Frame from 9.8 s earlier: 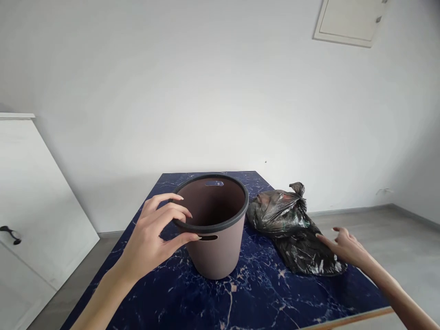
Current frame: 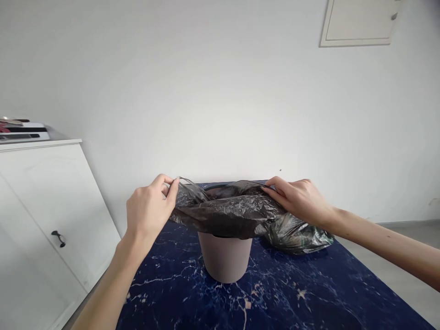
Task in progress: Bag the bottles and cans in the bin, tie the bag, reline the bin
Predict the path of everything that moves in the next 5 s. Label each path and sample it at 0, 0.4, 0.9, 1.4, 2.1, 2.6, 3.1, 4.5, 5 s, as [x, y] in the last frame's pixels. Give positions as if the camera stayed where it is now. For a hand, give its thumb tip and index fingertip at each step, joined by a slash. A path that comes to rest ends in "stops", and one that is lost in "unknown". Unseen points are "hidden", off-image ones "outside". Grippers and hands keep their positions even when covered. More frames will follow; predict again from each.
mauve plastic waste bin: [225, 240] [225, 240] [225, 240] [225, 240] [225, 240] [225, 240] [225, 240] [228, 239] [228, 257]
empty black bin liner: [223, 209] [219, 199] [223, 203] [224, 201] [223, 198] [226, 200] [228, 235] [231, 237] [231, 255]
left hand: [179, 182]/[173, 191] [157, 171]/[157, 180] [179, 210]/[175, 210] [197, 174]/[199, 188] [199, 176]/[196, 181] [195, 183]/[194, 185] [206, 235]/[201, 239] [195, 185]/[213, 190] [207, 212]/[207, 207]
right hand: [266, 190]/[266, 188] [270, 182]/[270, 182] [270, 214]/[272, 213] [254, 164]/[243, 164] [240, 176]/[248, 184] [255, 182]/[254, 183] [267, 225]/[265, 221] [256, 182]/[241, 185] unknown

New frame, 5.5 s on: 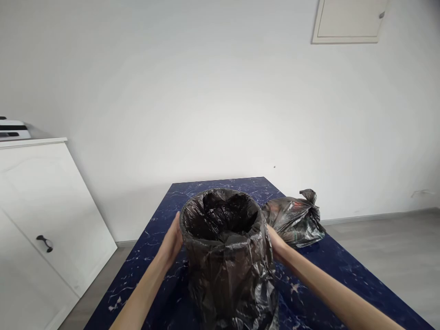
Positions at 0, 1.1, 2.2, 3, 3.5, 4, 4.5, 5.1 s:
mauve plastic waste bin: hidden [228, 273] [243, 271] [243, 255] [243, 255] [243, 255] [243, 255] [243, 251]
empty black bin liner: hidden [228, 269] [248, 266] [251, 261] [249, 256] [248, 252] [265, 250] [259, 250]

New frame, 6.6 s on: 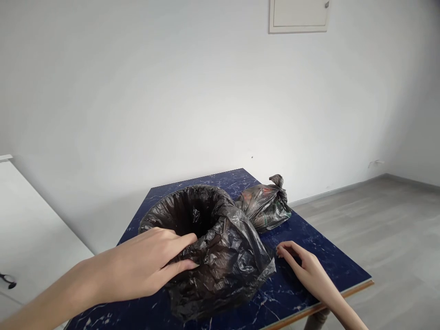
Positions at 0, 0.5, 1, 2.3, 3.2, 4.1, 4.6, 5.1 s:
mauve plastic waste bin: [199, 253] [199, 253] [199, 248] [187, 200] [225, 183] [231, 183] stops
empty black bin liner: [208, 250] [208, 250] [208, 247] [189, 189] [228, 178] stops
left hand: [191, 261]/[191, 250] [193, 259]/[193, 248] [197, 256]/[196, 245] [193, 192]/[190, 185] [228, 174]/[224, 165] [196, 211]/[192, 204] [186, 235]/[184, 226] [186, 239]/[184, 229]
right hand: [280, 249]/[277, 251] [280, 249]/[277, 251] [280, 249]/[277, 251] [279, 248]/[278, 253] [280, 248]/[278, 252] [280, 248]/[278, 250] [269, 210]/[271, 199] [264, 198]/[266, 194]

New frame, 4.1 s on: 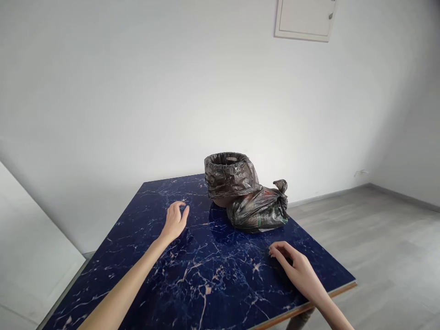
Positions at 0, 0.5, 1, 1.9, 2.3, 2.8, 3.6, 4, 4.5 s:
tied black bag of bottles and cans: [258, 209] [258, 209] [257, 215] [227, 243] [192, 252] [192, 258] stops
left hand: [190, 209]/[187, 201] [178, 232]/[176, 223] [178, 237]/[177, 227] [177, 238]/[177, 230] [161, 230]/[166, 227] [152, 218]/[164, 221] [158, 220]/[165, 226] [160, 219]/[166, 227] [158, 223]/[164, 229]
right hand: [273, 249]/[271, 251] [264, 211]/[267, 200] [259, 199]/[261, 195] [231, 220]/[235, 215] [205, 221]/[206, 220] [207, 205]/[202, 202] [217, 204]/[225, 193] [221, 200]/[219, 195] [226, 201]/[230, 196]

